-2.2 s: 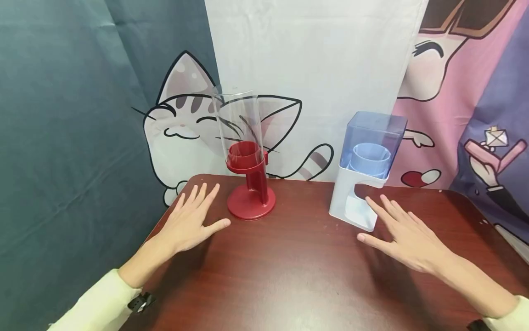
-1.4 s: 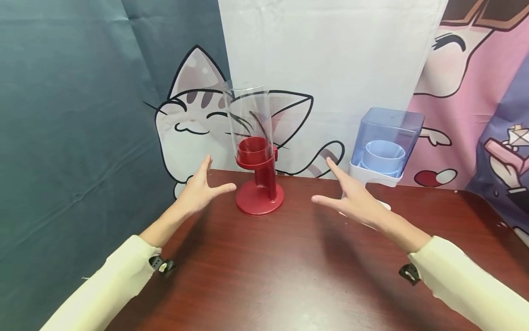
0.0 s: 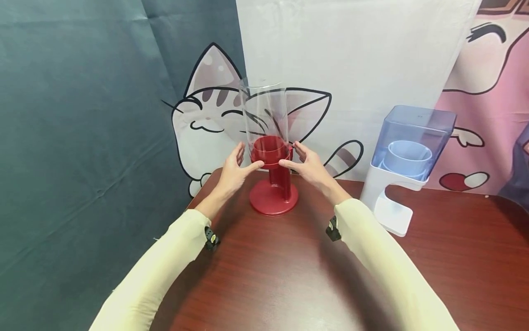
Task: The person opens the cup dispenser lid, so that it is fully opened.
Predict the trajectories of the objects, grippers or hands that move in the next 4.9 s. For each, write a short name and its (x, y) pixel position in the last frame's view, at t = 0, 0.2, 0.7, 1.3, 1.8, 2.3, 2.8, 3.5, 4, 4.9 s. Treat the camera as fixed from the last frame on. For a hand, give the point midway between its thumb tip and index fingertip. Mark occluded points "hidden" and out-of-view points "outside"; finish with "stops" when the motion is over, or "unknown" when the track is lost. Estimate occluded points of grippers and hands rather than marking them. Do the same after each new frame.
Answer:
red cup dispenser base: (274, 175) (274, 175) (277, 178) (298, 190) (310, 206) (319, 219) (322, 227) stops
clear cylindrical dispenser cover: (266, 120) (266, 121) (271, 121) (288, 125) (305, 135) (320, 143) (329, 149) stops
left hand: (251, 151) (253, 152) (262, 153) (282, 164) (291, 177) (301, 188) (305, 195) (305, 196) (298, 167) (307, 117)
right hand: (288, 151) (286, 150) (287, 154) (311, 165) (328, 182) (342, 197) (350, 208) (353, 208) (353, 199) (329, 194)

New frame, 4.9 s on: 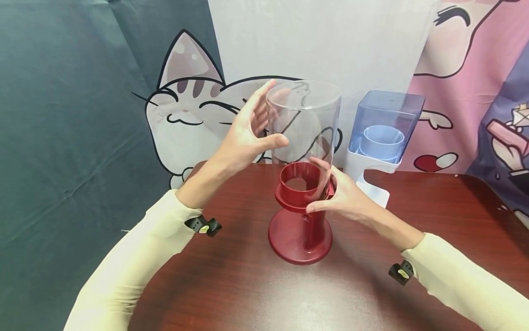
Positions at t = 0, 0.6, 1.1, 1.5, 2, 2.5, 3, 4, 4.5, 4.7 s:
clear cylindrical dispenser cover: (303, 137) (303, 137) (303, 137) (301, 137) (300, 137) (299, 137) (297, 135) (291, 127) (241, 105) (218, 114)
left hand: (279, 104) (292, 97) (297, 99) (294, 96) (293, 97) (290, 98) (288, 95) (279, 75) (215, 45) (196, 64)

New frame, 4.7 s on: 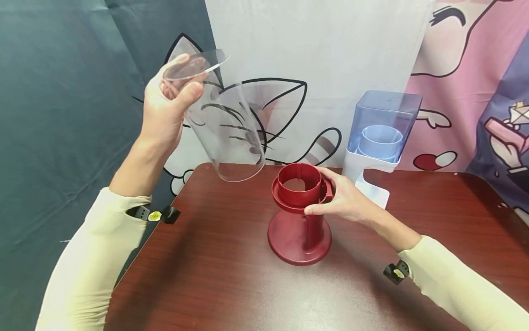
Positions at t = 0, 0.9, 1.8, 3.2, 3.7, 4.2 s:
red cup dispenser base: (301, 214) (301, 214) (301, 214) (294, 208) (281, 186) (274, 177)
clear cylindrical dispenser cover: (217, 117) (200, 160) (204, 182) stops
left hand: (195, 68) (182, 135) (188, 159) stops
right hand: (306, 190) (305, 190) (305, 189) (301, 185) (285, 164) (275, 154)

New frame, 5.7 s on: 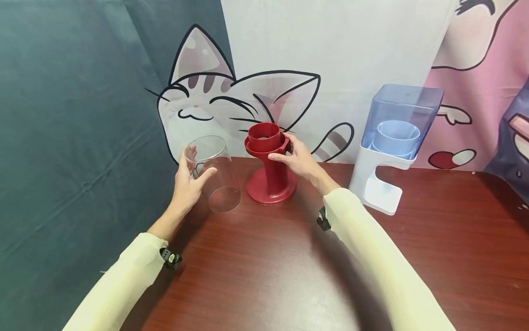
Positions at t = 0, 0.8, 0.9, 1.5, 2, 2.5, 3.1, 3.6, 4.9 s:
red cup dispenser base: (269, 164) (272, 164) (284, 168) stops
clear cylindrical dispenser cover: (214, 174) (221, 174) (230, 179) stops
white cup dispenser base: (375, 177) (375, 177) (375, 177) (375, 177) (375, 177) (375, 177) (375, 177) (375, 177) (366, 190)
left hand: (200, 156) (198, 157) (197, 156) (175, 110) (228, 70) (298, 76) (357, 98) (374, 116) (367, 127)
right hand: (274, 143) (277, 144) (280, 142) (324, 142) (385, 135) (420, 139) (417, 149) (405, 148) (393, 157)

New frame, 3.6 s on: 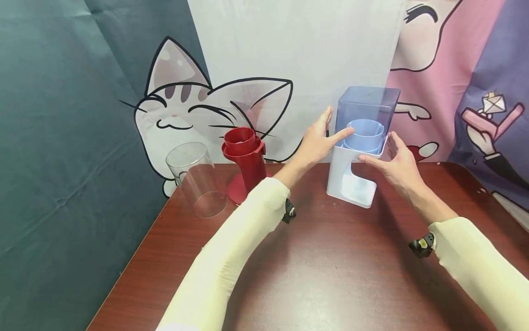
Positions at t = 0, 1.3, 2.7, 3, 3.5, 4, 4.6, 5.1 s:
white cup dispenser base: (350, 174) (339, 185) (319, 228) stops
translucent blue square dispenser cover: (366, 120) (359, 126) (326, 168) stops
left hand: (342, 116) (334, 126) (291, 178) (289, 175) (291, 177) (300, 191) (305, 195) (306, 199)
right hand: (372, 144) (361, 153) (334, 197) (334, 196) (339, 179) (344, 147) (338, 142) (336, 143)

